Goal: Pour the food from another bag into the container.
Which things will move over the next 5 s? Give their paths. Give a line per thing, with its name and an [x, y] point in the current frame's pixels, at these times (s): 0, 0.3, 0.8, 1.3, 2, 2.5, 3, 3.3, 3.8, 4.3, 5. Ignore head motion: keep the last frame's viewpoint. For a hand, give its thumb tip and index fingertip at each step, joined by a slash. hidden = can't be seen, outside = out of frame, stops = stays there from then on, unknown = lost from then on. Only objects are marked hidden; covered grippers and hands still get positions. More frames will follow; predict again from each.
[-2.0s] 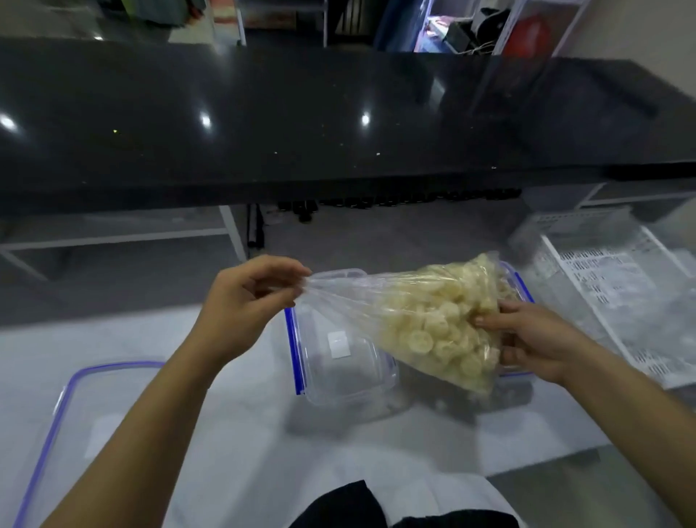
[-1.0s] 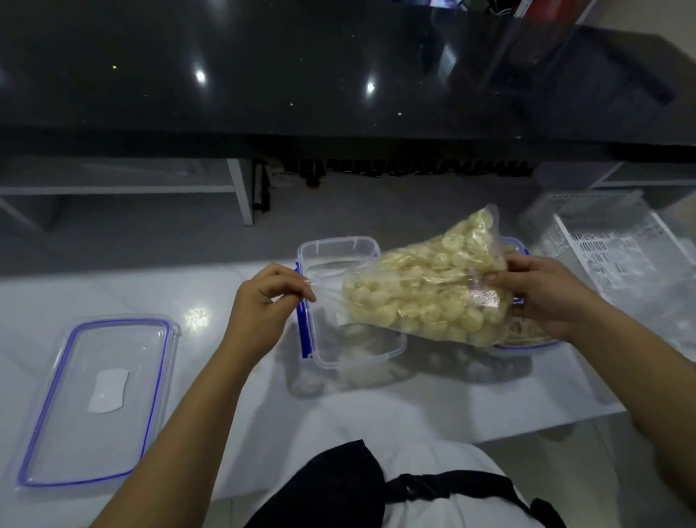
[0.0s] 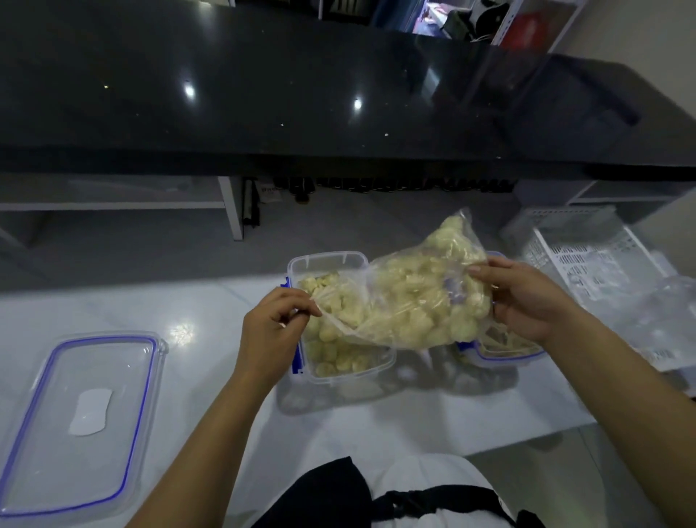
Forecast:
clear plastic food bag: [415, 294] [404, 297] [394, 302] [393, 301] [373, 313] [373, 315] [379, 301] [390, 284] [372, 280] [370, 271] [375, 269]
lidded container of stick-shaped food: [500, 327] [500, 327] [500, 327] [500, 327] [500, 327] [484, 306] [491, 311] stops
left hand: [299, 313]/[316, 314] [299, 319]/[315, 321] [295, 325]/[310, 326] [299, 324]/[313, 325] [300, 324]/[312, 324] [300, 326]/[313, 326] [312, 321]/[317, 302] [313, 320]/[319, 309] [313, 312]/[318, 300] [313, 311]/[318, 299] [318, 314]/[316, 300]
right hand: [467, 272]/[456, 264] [459, 272]/[454, 264] [449, 263]/[441, 261] [436, 244]/[432, 253] [429, 267]/[424, 248] [437, 299]/[433, 261] [433, 249]/[431, 253] [445, 203]/[441, 209] [410, 205]/[405, 209] [414, 201]/[409, 205] [432, 199]/[427, 202]

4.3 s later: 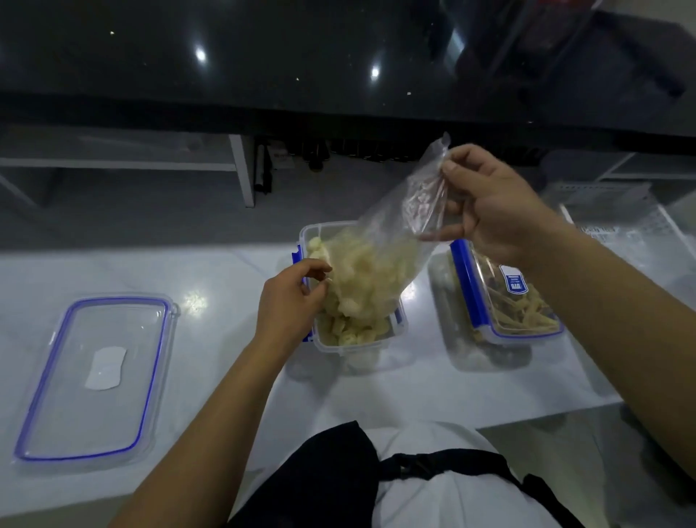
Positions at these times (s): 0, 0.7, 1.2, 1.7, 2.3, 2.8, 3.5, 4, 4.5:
clear plastic food bag: [386, 240] [392, 237] [389, 233] [370, 264] [372, 252] [365, 243] [373, 203] [390, 202] [415, 208]
left hand: [325, 280]/[331, 267] [330, 283]/[329, 269] [411, 258]/[364, 168] [372, 216]/[373, 206] [345, 196]/[347, 186] [323, 189]/[337, 177] [328, 137]/[336, 122] [333, 135]/[339, 115] [366, 145]/[359, 123]
right hand: [438, 164]/[432, 168] [458, 161]/[452, 164] [413, 170]/[404, 172] [402, 291]/[380, 268] [426, 256]/[426, 239] [411, 236]/[409, 236] [440, 189]/[428, 190] [453, 178]/[444, 176] [494, 191]/[490, 189]

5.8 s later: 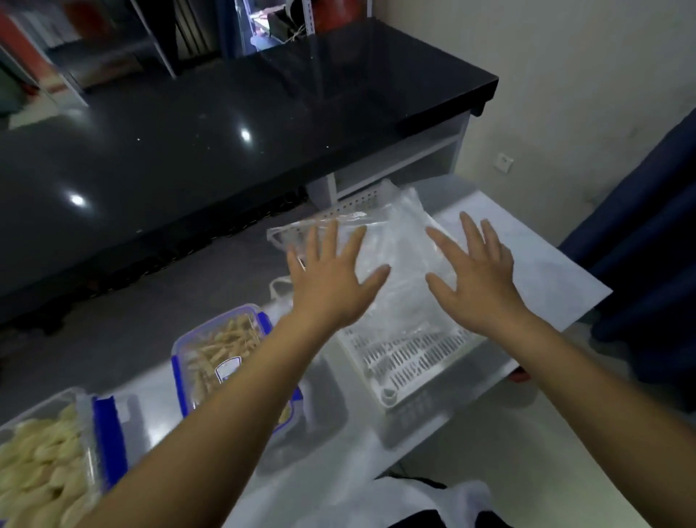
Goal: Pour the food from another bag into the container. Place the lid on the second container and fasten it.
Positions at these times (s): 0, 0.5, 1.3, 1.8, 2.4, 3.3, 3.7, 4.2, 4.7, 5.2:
clear plastic food bag: [391, 256] [375, 273] hidden hidden hidden hidden hidden [261, 348] stops
clear container with blue clips: [49, 468] [49, 468] [49, 468] [49, 468] [49, 468] [49, 468] [49, 468] [49, 468] [45, 484] outside
clear lid with blue rim: outside outside outside outside outside outside [16, 517] [22, 515] outside outside
left hand: [383, 261]/[360, 222] [410, 307]/[385, 279] outside outside outside outside outside outside outside/[14, 421] outside
right hand: [428, 273]/[433, 224] [410, 300]/[402, 280] outside outside outside outside outside outside outside outside/[18, 516]

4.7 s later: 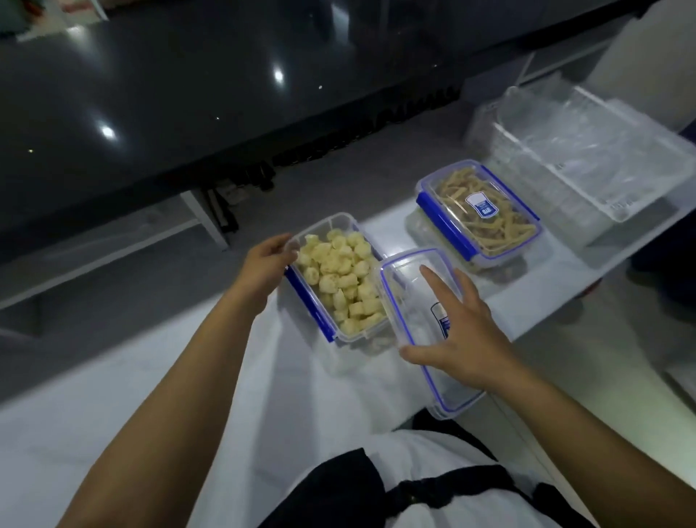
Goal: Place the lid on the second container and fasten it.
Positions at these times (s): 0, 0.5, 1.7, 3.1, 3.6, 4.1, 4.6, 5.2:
clear container with blue clips: [343, 279] [379, 318] [370, 305] [364, 303] [364, 298] [361, 300] [361, 297] [366, 303]
clear lid with blue rim: [432, 327] [393, 322] [425, 349] [444, 367] [454, 375] [401, 327] [412, 345] [386, 304]
left hand: [295, 255]/[292, 239] [333, 313]/[332, 290] [319, 318]/[316, 298] [325, 327]/[304, 299] stops
right hand: [401, 356]/[423, 261] [365, 360]/[378, 272] [375, 377]/[389, 292] [401, 398]/[411, 309] [403, 406]/[408, 319] [350, 355]/[365, 280] [361, 371]/[376, 292] [338, 331]/[360, 257]

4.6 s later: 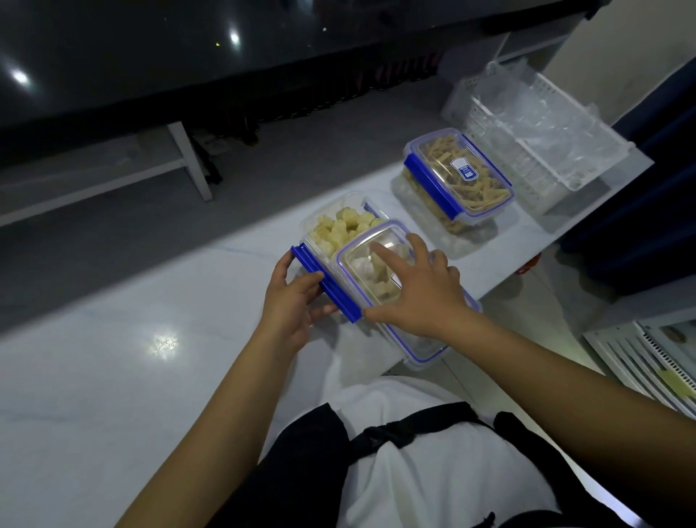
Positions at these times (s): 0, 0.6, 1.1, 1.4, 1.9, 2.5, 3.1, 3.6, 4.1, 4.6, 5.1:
clear container with blue clips: [351, 253] [357, 258] [354, 261] [360, 265] [373, 262] [376, 262] [374, 262] [365, 258] stops
clear lid with blue rim: [406, 292] [381, 255] [362, 250] [370, 253] [375, 250] [376, 253] [375, 254] [364, 252] stops
left hand: [322, 272]/[301, 249] [322, 272]/[306, 249] [324, 273]/[306, 253] [341, 269]/[311, 252] [346, 274]/[314, 249] [353, 289]/[322, 259] [360, 274]/[319, 253] [338, 269]/[306, 243] [338, 270]/[304, 242] [340, 269]/[305, 238] [378, 300]/[334, 246]
right hand: [363, 312]/[375, 240] [341, 275]/[359, 207] [323, 263]/[337, 208] [336, 265]/[349, 213] [418, 251]/[404, 228] [419, 258]/[406, 232] [401, 240]/[386, 205] [392, 245]/[390, 222] [391, 243]/[387, 220] [394, 241]/[391, 215] [393, 300]/[391, 252]

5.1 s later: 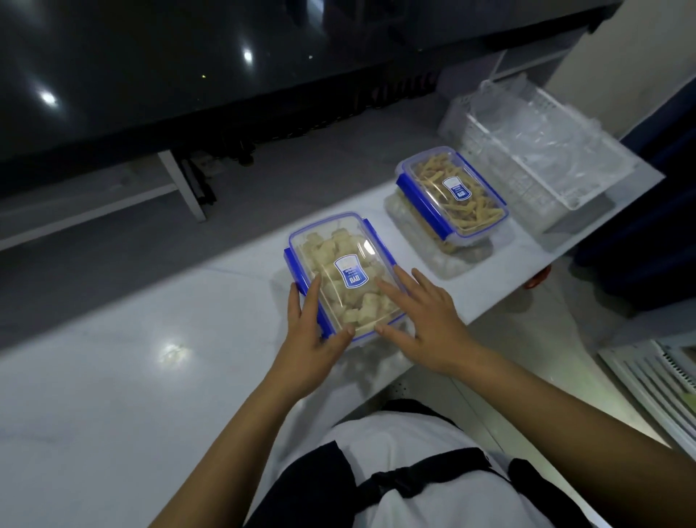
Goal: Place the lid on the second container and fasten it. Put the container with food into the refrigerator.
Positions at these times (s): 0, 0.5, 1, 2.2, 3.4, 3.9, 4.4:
clear container with blue clips: [346, 281] [371, 241] [394, 219] [394, 218] [394, 218] hidden hidden
clear lid with blue rim: [348, 273] [373, 233] [392, 212] [396, 211] [396, 211] hidden hidden
lidded container of stick-shaped food: [451, 196] [451, 196] [451, 198] [458, 216] [630, 323] outside outside
left hand: [359, 326]/[318, 270] [382, 282]/[346, 228] [402, 254]/[366, 212] [515, 222]/[491, 185] [638, 310]/[606, 302] outside outside
right hand: [375, 326]/[375, 276] [404, 282]/[396, 233] [480, 232]/[458, 198] [515, 201]/[504, 188] [682, 341]/[676, 330] outside outside

